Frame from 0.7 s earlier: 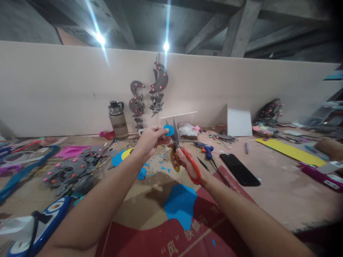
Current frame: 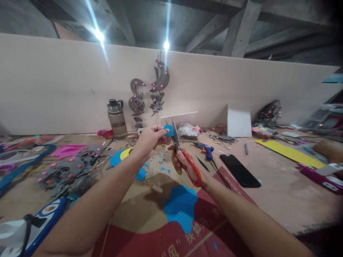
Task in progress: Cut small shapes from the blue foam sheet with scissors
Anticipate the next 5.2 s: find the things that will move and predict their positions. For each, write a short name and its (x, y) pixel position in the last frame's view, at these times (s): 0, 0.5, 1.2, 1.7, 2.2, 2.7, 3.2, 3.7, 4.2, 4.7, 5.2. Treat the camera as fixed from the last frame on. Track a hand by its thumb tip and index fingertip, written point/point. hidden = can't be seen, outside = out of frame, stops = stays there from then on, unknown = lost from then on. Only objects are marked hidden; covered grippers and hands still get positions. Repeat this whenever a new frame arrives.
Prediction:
left hand: (173, 129)/(165, 134) (173, 130)/(165, 135) (171, 131)/(166, 134) (171, 130)/(166, 133) (173, 131)/(166, 133) (173, 132)/(167, 135) (175, 134)/(168, 136) (175, 134)/(168, 137) (174, 134)/(167, 136) (174, 136)/(170, 137) (169, 133)/(164, 135)
right hand: (176, 151)/(174, 156) (176, 151)/(177, 159) (176, 151)/(173, 155) (176, 151)/(174, 155) (177, 150)/(176, 155) (177, 150)/(179, 159) (178, 149)/(179, 157) (177, 149)/(179, 155) (181, 145)/(177, 153) (176, 150)/(174, 158) (175, 152)/(170, 156)

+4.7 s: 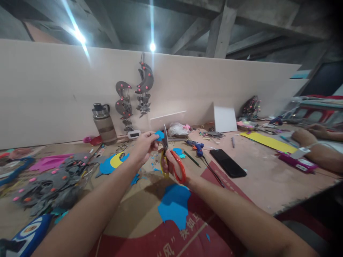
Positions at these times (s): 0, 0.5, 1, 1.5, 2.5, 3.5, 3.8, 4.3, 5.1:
left hand: (163, 137)/(159, 138) (158, 134)/(153, 136) (159, 135)/(154, 137) (158, 135)/(155, 138) (160, 135)/(154, 138) (159, 133)/(155, 136) (160, 134)/(155, 137) (160, 135)/(156, 138) (157, 134)/(152, 134)

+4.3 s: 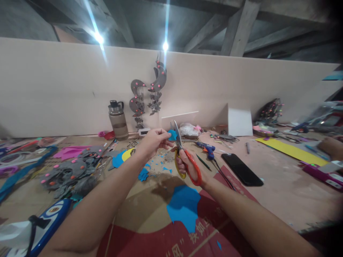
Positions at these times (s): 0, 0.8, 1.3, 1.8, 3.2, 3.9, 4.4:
right hand: (178, 150)/(178, 155) (176, 150)/(180, 154) (175, 152)/(177, 155) (173, 155)/(176, 155) (173, 154)/(178, 156) stops

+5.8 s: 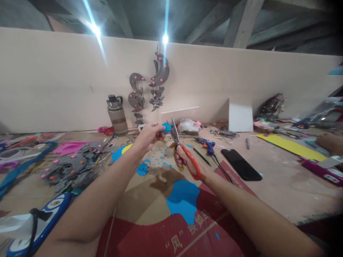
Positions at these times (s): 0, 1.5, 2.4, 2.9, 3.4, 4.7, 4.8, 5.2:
left hand: (167, 129)/(163, 130) (168, 128)/(165, 131) (170, 131)/(166, 133) (173, 131)/(169, 134) (169, 129)/(164, 128) (168, 131)/(167, 133) stops

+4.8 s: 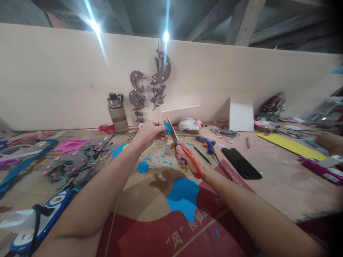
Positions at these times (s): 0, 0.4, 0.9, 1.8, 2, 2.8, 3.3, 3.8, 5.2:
right hand: (173, 145)/(177, 151) (175, 146)/(176, 151) (175, 144)/(178, 150) (178, 143)/(180, 150) (177, 142)/(179, 147) (174, 145)/(178, 151) (174, 145)/(178, 152) (173, 147)/(176, 150) (179, 141)/(178, 148)

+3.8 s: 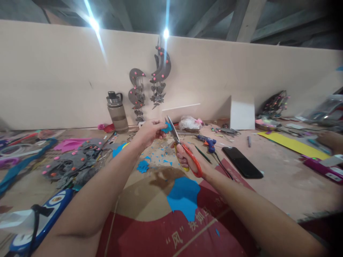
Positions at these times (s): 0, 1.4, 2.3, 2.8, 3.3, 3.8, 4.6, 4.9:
left hand: (169, 127)/(166, 128) (175, 131)/(172, 134) (168, 135)/(165, 134) (166, 131)/(162, 132) (169, 128)/(167, 129) stops
right hand: (173, 146)/(176, 149) (179, 140)/(178, 147) (176, 143)/(174, 151) stops

